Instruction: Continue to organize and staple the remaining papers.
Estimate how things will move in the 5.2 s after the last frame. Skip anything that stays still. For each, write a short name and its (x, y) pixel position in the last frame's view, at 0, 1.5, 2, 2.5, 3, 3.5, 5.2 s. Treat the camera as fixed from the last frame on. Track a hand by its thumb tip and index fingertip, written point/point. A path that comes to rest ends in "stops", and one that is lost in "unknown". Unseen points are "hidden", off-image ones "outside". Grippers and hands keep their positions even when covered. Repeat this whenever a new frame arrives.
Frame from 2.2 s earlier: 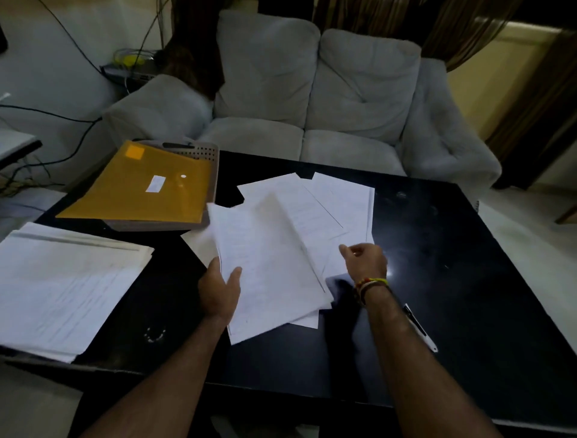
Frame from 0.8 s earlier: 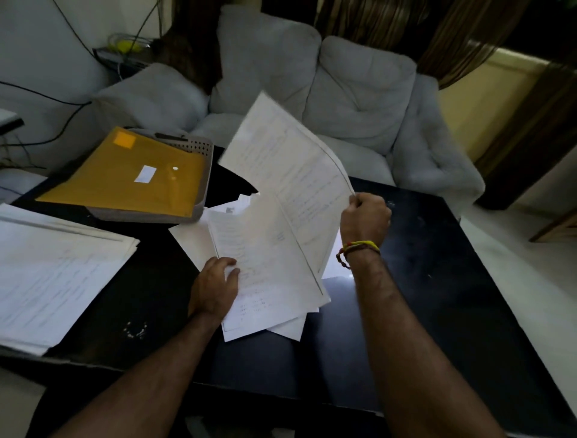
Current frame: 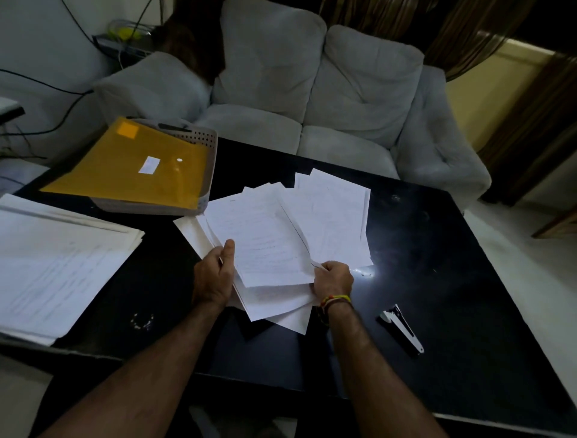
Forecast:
stack of gathered papers: (269, 294) (313, 266) (312, 266) (315, 260) (278, 260) (217, 286) (254, 282)
handwritten paper sheets: (335, 212) hidden hidden (375, 198) (375, 163) (253, 272) hidden
left hand: (228, 242)/(232, 266) (278, 257)/(277, 243) (278, 260)/(277, 245) (280, 252)/(280, 243) (239, 259)/(244, 245) (205, 250)/(211, 255) (212, 271)/(205, 246)

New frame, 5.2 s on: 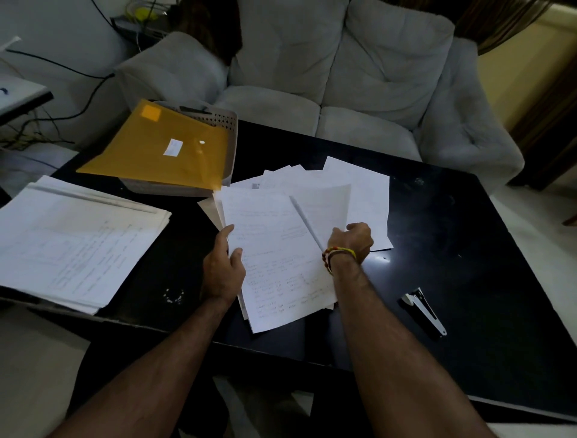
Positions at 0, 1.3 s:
stack of gathered papers: (278, 262) (273, 274)
handwritten paper sheet: (323, 215) (281, 258)
left hand: (238, 250)/(231, 226) (239, 246)/(238, 238)
right hand: (337, 231)/(345, 230) (314, 239)/(319, 243)

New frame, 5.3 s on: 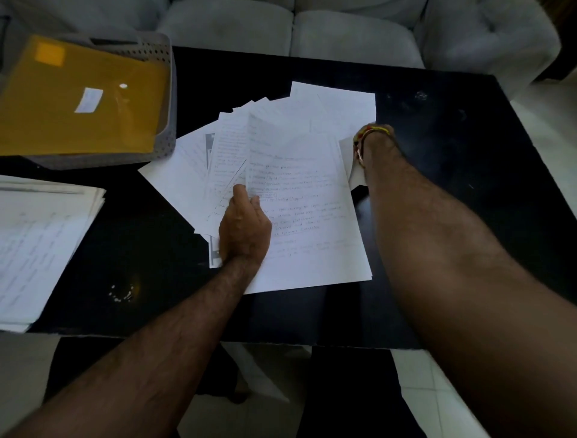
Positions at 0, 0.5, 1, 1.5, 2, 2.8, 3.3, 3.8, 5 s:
stack of gathered papers: (302, 210) (303, 209) (303, 204) (263, 233) (276, 216) (225, 232) (221, 231) (218, 283) (197, 128)
handwritten paper sheet: hidden hidden (357, 31) (275, 200) (277, 208) hidden hidden hidden hidden
handwritten paper sheet: hidden hidden hidden hidden (346, 164) (306, 180) (311, 118) (228, 193) (196, 128)
left hand: (254, 196)/(246, 193) (253, 196)/(245, 193) (254, 195)/(248, 191) (220, 201)/(224, 211) (227, 218)/(224, 212) (161, 232)/(154, 228) (161, 230)/(153, 224) (127, 224)/(147, 216) (145, 174)/(126, 149)

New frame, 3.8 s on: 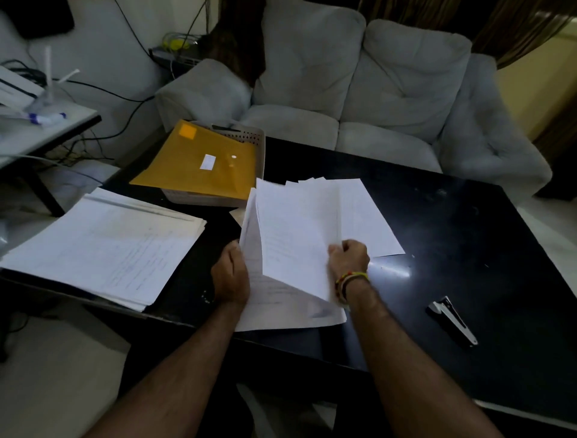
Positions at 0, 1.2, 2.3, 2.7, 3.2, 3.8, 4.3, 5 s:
stack of gathered papers: (284, 303) (318, 189) (323, 250) (325, 251) (307, 277) (310, 262) (291, 262) (293, 261)
handwritten paper sheet: (299, 237) (318, 189) hidden hidden hidden hidden hidden hidden
handwritten paper sheet: (368, 219) (368, 219) (378, 210) (423, 197) (333, 240) (322, 262) hidden hidden
handwritten paper sheet: hidden hidden hidden (389, 208) (389, 208) (389, 208) (351, 227) (349, 211)
left hand: (236, 244)/(241, 243) (282, 210)/(270, 194) (288, 248)/(279, 246) (290, 248)/(281, 246) (273, 252)/(264, 250) (266, 266)/(265, 256) (252, 270)/(249, 257) (253, 269)/(249, 254)
right hand: (335, 251)/(335, 258) (365, 209)/(371, 217) (377, 240)/(403, 238) (442, 223)/(443, 222) (357, 265)/(359, 266) (347, 271)/(353, 287) (352, 254)/(365, 255) (383, 230)/(381, 228)

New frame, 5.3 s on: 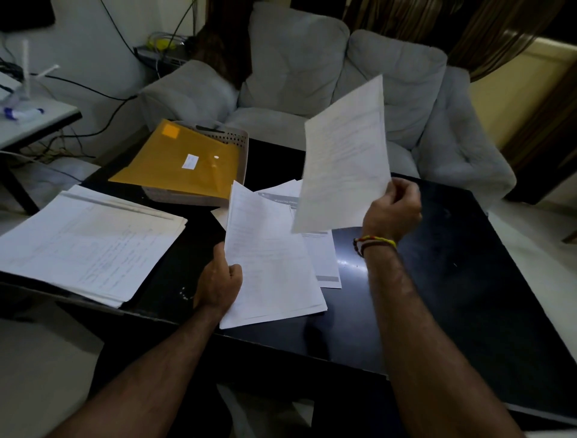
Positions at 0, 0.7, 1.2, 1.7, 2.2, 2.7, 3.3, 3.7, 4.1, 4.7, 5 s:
stack of gathered papers: (269, 260) (266, 269) (273, 266) (275, 265) (276, 264) (268, 292) (279, 260) (363, 119) (324, 160) (297, 212) (271, 246)
handwritten paper sheet: (344, 161) (268, 262) (276, 263) hidden hidden hidden hidden hidden hidden hidden hidden
printed sheet with gray bands: (320, 257) (320, 257) (320, 257) (317, 218) (358, 191) (276, 255) (292, 262) (428, 112) (389, 158) (345, 199) (292, 231)
left hand: (234, 266)/(228, 248) (234, 260)/(231, 241) (243, 265)/(226, 234) (246, 266)/(231, 232) (246, 265)/(229, 232) (226, 248)/(231, 244) (246, 256)/(243, 249) (279, 158)/(265, 136) (282, 197)/(261, 181) (266, 223)/(257, 214) (247, 250)/(235, 245)
right hand: (395, 189)/(391, 183) (313, 273)/(313, 273) (314, 265)/(316, 268) (326, 262)/(337, 261) (403, 218)/(397, 225) (316, 276)/(317, 285) (314, 263)/(332, 265) (389, 170)/(401, 164) (354, 200)/(369, 197) (325, 230)/(326, 238) (342, 236)/(354, 238)

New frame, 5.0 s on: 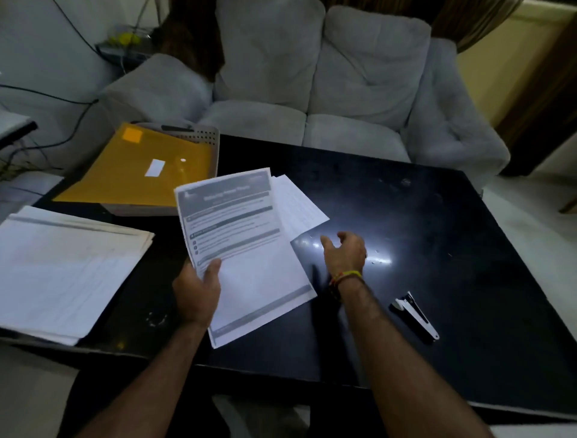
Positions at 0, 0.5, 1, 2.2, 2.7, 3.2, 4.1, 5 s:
stack of gathered papers: (245, 255) (256, 264) (258, 264) (256, 263) (252, 270) (263, 280) (274, 274) (277, 273)
printed sheet with gray bands: (245, 255) (256, 264) (258, 264) (256, 263) (252, 270) hidden hidden hidden
handwritten paper sheet: (296, 208) (291, 197) (289, 196) (326, 198) (316, 194) (270, 279) (273, 273) (277, 272)
handwritten paper sheet: hidden hidden hidden hidden hidden (348, 209) (328, 208) (339, 206)
left hand: (218, 263)/(205, 258) (226, 262)/(217, 256) (227, 261)/(218, 254) (227, 261)/(217, 255) (212, 256)/(213, 254) (214, 251)/(218, 250) (231, 261)/(218, 244) (233, 261)/(228, 264)
right hand: (325, 236)/(338, 236) (297, 219)/(327, 215) (296, 218)/(323, 209) (388, 176)/(386, 179) (329, 100)/(327, 104) (301, 199)/(300, 201) (325, 207)/(346, 208) (358, 203)/(365, 201)

